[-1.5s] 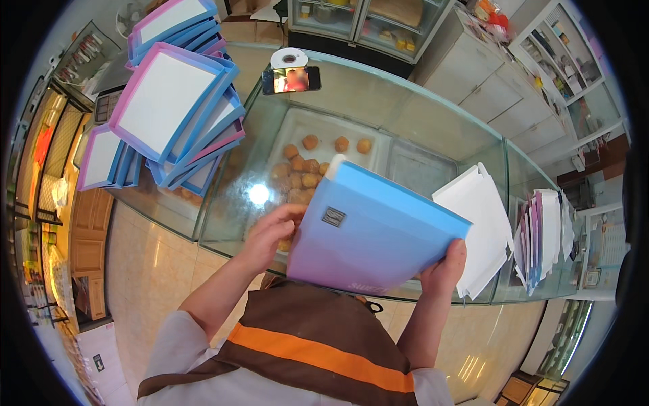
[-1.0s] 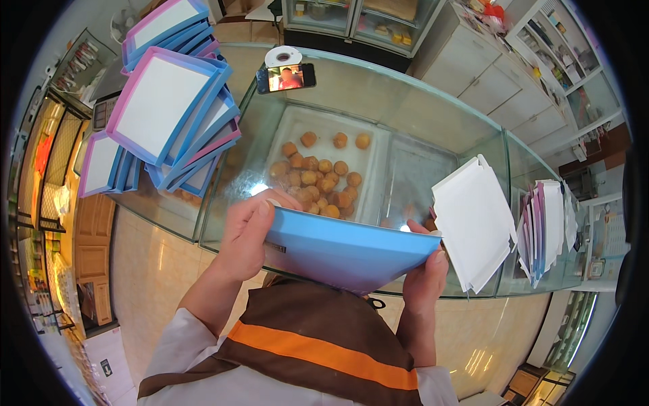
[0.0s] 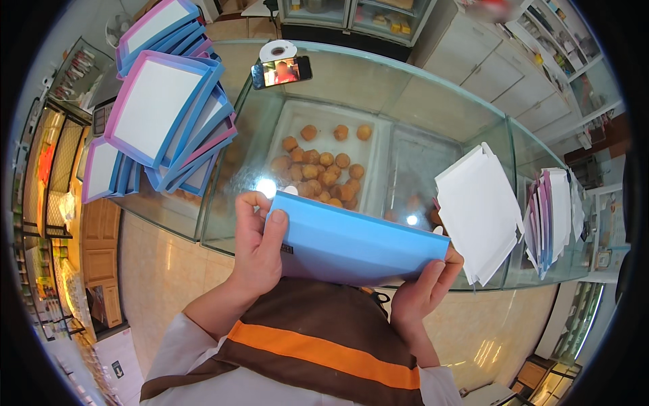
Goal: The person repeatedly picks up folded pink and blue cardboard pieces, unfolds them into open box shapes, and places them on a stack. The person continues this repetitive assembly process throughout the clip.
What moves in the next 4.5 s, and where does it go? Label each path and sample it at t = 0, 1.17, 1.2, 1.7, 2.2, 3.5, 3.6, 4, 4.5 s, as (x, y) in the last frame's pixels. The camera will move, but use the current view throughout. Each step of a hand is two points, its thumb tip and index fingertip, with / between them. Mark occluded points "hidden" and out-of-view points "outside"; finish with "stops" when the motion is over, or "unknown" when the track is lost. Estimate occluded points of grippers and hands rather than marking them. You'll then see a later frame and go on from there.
pink and blue cardboard box: (357, 244) (352, 248) (351, 248) (333, 219) (339, 209) (359, 191) (367, 192) (361, 191) (81, 189)
left hand: (278, 209)/(272, 205) (274, 217)/(281, 224) (274, 217)/(281, 225) (278, 256)/(273, 253) (284, 252)/(285, 250) (361, 245)/(368, 230) (324, 209)/(322, 185) (292, 218)/(293, 209) (112, 252)/(108, 246)
right hand: (439, 259)/(434, 253) (436, 261)/(423, 252) (436, 263)/(422, 253) (382, 288)/(381, 285) (377, 260)/(365, 249) (378, 263)/(379, 257) (378, 263)/(377, 256) (382, 266)/(379, 259) (363, 256)/(370, 237)

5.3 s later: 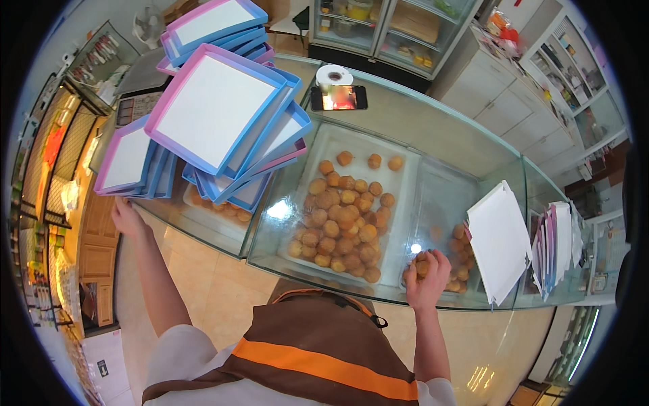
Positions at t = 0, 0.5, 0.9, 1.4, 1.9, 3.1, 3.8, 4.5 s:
pink and blue cardboard box: (499, 241) (499, 241) (499, 241) (497, 241) (492, 239) (444, 266) (412, 284) (415, 274)
left hand: (119, 195)/(126, 197) (335, 259)/(317, 263) (376, 267)/(358, 264) (378, 264)/(360, 263) (375, 262)/(357, 261) (401, 211)/(404, 162) (344, 240)/(358, 194) (361, 230)/(354, 213)
right hand: (416, 268)/(429, 255) (421, 263)/(434, 254) (444, 257)/(458, 249) (467, 247)/(474, 245) (470, 249)/(470, 249) (522, 320)/(526, 299) (491, 308)/(486, 269) (491, 316)/(478, 297)

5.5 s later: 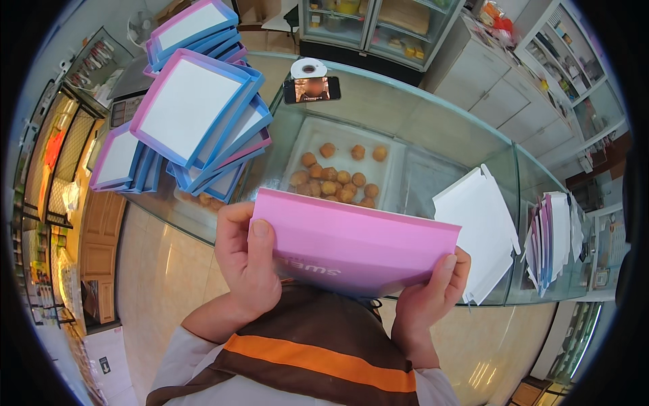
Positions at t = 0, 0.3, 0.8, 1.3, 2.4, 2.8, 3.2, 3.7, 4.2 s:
pink and blue cardboard box: (353, 249) (368, 250) (345, 219) (349, 207) (361, 190) (404, 210) (371, 242) (370, 251) (371, 244)
left hand: (257, 224)/(263, 209) (267, 228)/(277, 213) (283, 269)/(284, 268) (296, 259)/(296, 255) (368, 269)/(363, 262) (294, 203)/(312, 210) (301, 201)/(317, 181) (287, 212)/(288, 199) (302, 202)/(303, 195)
right hand: (453, 257)/(445, 244) (471, 255)/(457, 251) (395, 280)/(394, 277) (389, 266)/(373, 250) (371, 269)/(376, 258) (459, 225)/(459, 213) (445, 245)/(429, 228) (455, 255)/(446, 247) (454, 253)/(446, 249)

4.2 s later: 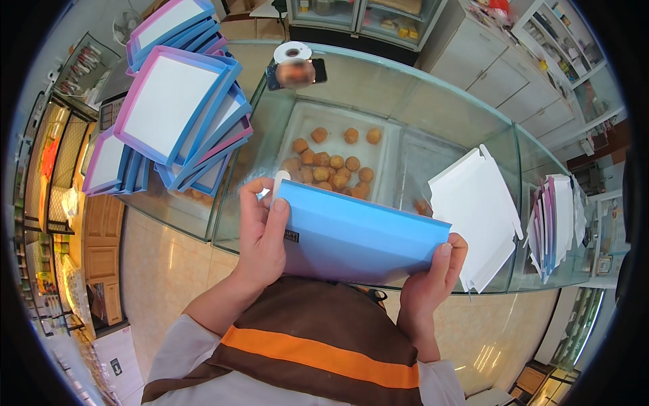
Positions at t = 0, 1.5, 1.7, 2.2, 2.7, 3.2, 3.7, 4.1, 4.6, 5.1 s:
pink and blue cardboard box: (357, 236) (348, 224) (338, 217) (337, 211) (339, 209) (352, 206) (344, 193) (313, 183) (315, 179) (306, 171)
left hand: (279, 194)/(281, 186) (267, 232)/(270, 227) (283, 262)/(288, 261) (290, 251)/(291, 251) (286, 260)/(280, 253) (315, 261)/(309, 258) (307, 252)/(301, 243) (336, 249)/(334, 234) (335, 243)/(335, 228) (330, 234)/(331, 222)
right hand: (449, 244)/(441, 238) (450, 237)/(438, 238) (392, 268)/(390, 264) (377, 258)/(367, 251) (376, 256)/(367, 244) (390, 260)/(374, 240) (394, 247)/(376, 230) (356, 244)/(339, 219) (362, 245)/(349, 223) (350, 229)/(336, 207)

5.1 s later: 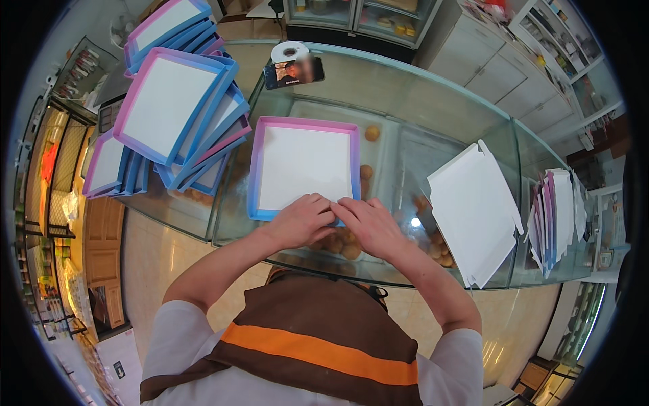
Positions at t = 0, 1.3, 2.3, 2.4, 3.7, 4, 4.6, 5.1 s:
pink and blue cardboard box: (305, 170) (312, 188) (336, 177) (335, 178) (71, 112) (75, 168) (96, 157) (96, 157)
pink and blue cardboard box: (474, 212) (474, 212) (474, 212) (474, 212) (474, 212) (474, 212) (475, 211) (512, 164)
left hand: (330, 232)/(331, 220) (343, 244)/(345, 240) (272, 206)/(271, 194) (271, 207)/(271, 195) (82, 183)/(83, 175) (84, 200)/(77, 200) (85, 204)/(89, 204) (146, 217)/(136, 188)
right hand: (350, 226)/(335, 204) (371, 236)/(363, 219) (364, 244)/(363, 241) (366, 245)/(364, 242) (418, 237)/(437, 221) (433, 224)/(451, 207) (445, 229)/(446, 223) (540, 266)/(542, 251)

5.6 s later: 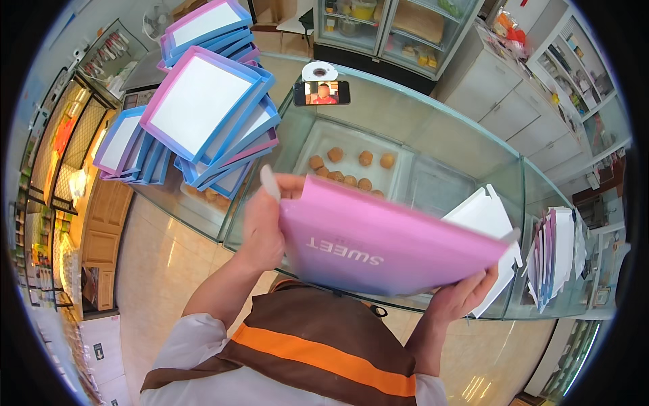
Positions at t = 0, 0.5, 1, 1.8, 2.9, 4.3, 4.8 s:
pink and blue cardboard box: (385, 242) (362, 307) (366, 274) (372, 261) (376, 234) (355, 210) (373, 208)
left hand: (266, 195)/(308, 188) (285, 244)/(315, 236) (277, 261)/(309, 218) (283, 241)/(296, 211) (280, 213)/(288, 206) (305, 265)/(305, 262) (312, 256)/(316, 251)
right hand: (484, 273)/(479, 249) (462, 284)/(421, 267) (478, 275)/(431, 253) (465, 270)/(455, 268) (480, 248)/(465, 242) (374, 271)/(371, 259) (365, 269)/(358, 261)

